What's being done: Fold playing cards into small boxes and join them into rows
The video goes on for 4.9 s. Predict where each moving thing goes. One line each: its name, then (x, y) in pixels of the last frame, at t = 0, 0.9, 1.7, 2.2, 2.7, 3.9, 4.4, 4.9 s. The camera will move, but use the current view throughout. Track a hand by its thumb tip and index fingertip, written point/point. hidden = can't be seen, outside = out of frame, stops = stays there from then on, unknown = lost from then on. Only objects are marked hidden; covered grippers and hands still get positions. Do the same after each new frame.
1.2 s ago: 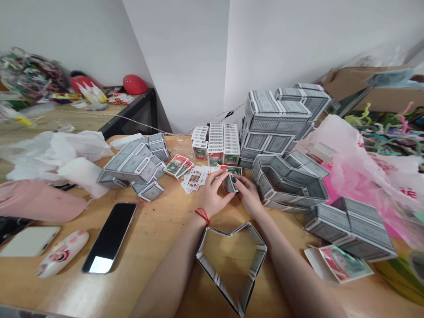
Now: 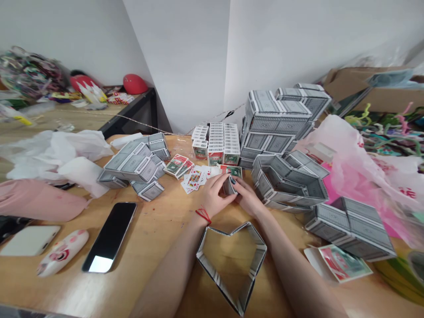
right hand: (234, 183)/(229, 178) (233, 187)/(225, 180) (231, 187)/(227, 179) (232, 186)/(229, 179) (235, 183)/(233, 175) (235, 184)/(234, 173) (236, 185)/(235, 170) (237, 182)/(233, 176)

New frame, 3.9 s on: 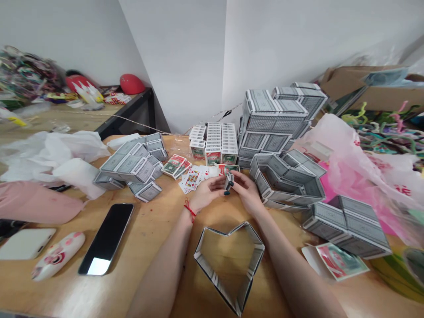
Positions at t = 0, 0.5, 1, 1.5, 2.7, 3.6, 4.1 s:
left hand: (228, 194)/(229, 179) (227, 192)/(225, 175) (226, 191)/(225, 174) (223, 189)/(224, 173) (220, 187)/(222, 171) (224, 193)/(231, 176) (223, 183)/(221, 186)
right hand: (232, 184)/(232, 172) (233, 185)/(233, 170) (235, 182)/(231, 175) (233, 182)/(227, 184) (229, 187)/(227, 174) (228, 186)/(228, 179) (226, 186)/(225, 184)

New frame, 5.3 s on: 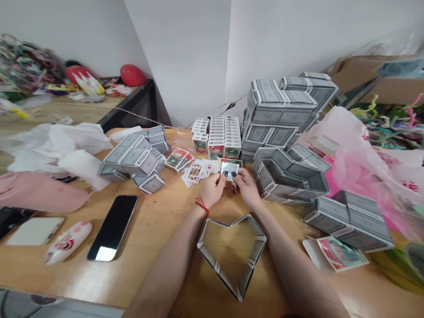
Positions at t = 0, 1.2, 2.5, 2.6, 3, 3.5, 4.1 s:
folded grey-backed playing card piece: (229, 170) (229, 185) stops
pair of playing cards (face card and red number card): (194, 171) (194, 171) (205, 170) (206, 170) (208, 172) (223, 174) (224, 173)
left hand: (226, 176)/(223, 187) (217, 230)/(234, 213) (206, 182)/(206, 168) (207, 180)/(207, 166) (199, 173)/(201, 165) (216, 178)/(222, 183) (217, 178)/(220, 164)

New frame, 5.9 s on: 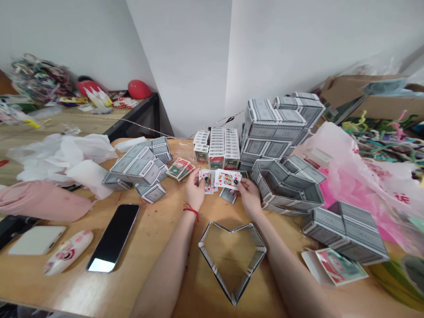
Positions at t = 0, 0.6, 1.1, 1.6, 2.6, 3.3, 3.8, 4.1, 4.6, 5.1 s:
left hand: (205, 180)/(201, 169) (217, 185)/(214, 175) (217, 183)/(215, 175) (219, 185)/(220, 174) (220, 185)/(214, 171) (216, 183)/(214, 186) (220, 184)/(217, 187) (219, 182)/(219, 184) (219, 182)/(219, 184) (219, 183)/(218, 188)
right hand: (236, 182)/(237, 181) (234, 183)/(234, 185) (234, 185)/(236, 179) (237, 188)/(238, 170) (231, 186)/(231, 188) (234, 185)/(231, 184) (232, 185)/(229, 187) stops

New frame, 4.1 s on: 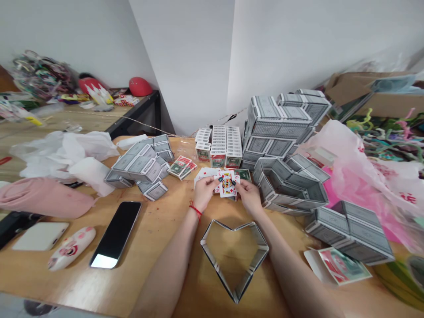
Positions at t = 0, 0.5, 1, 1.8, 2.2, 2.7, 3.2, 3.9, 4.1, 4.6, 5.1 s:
left hand: (221, 180)/(221, 182) (221, 180)/(221, 182) (221, 181)/(219, 186) (218, 183)/(222, 181) (222, 186)/(225, 185) (226, 186)/(225, 187) (227, 184)/(224, 188) (225, 184)/(221, 190) (223, 183)/(219, 190) (223, 181)/(219, 192) (226, 186)/(222, 194)
right hand: (234, 183)/(232, 185) (234, 184)/(232, 186) (234, 184)/(232, 185) (234, 186)/(233, 189) (233, 187)/(234, 193) (233, 187)/(233, 192) (233, 187)/(231, 188) (232, 189)/(231, 191) (231, 190)/(232, 195) (232, 190)/(232, 195) (235, 187)/(232, 187)

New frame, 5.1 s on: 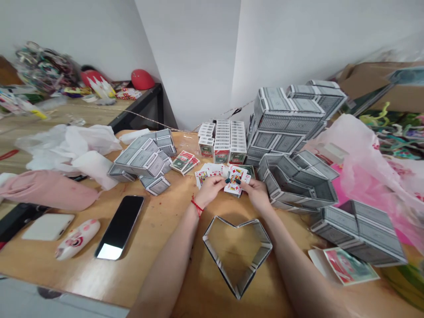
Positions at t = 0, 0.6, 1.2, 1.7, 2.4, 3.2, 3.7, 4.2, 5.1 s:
left hand: (230, 182)/(225, 190) (227, 180)/(226, 189) (226, 180)/(225, 186) (224, 178)/(225, 184) (220, 176)/(219, 186) (233, 187)/(239, 180) (228, 182)/(227, 181) stops
right hand: (238, 183)/(236, 183) (236, 184)/(235, 188) (234, 185)/(233, 188) (233, 187)/(233, 191) (236, 184)/(230, 183) (237, 184)/(235, 184) (238, 184)/(235, 175) stops

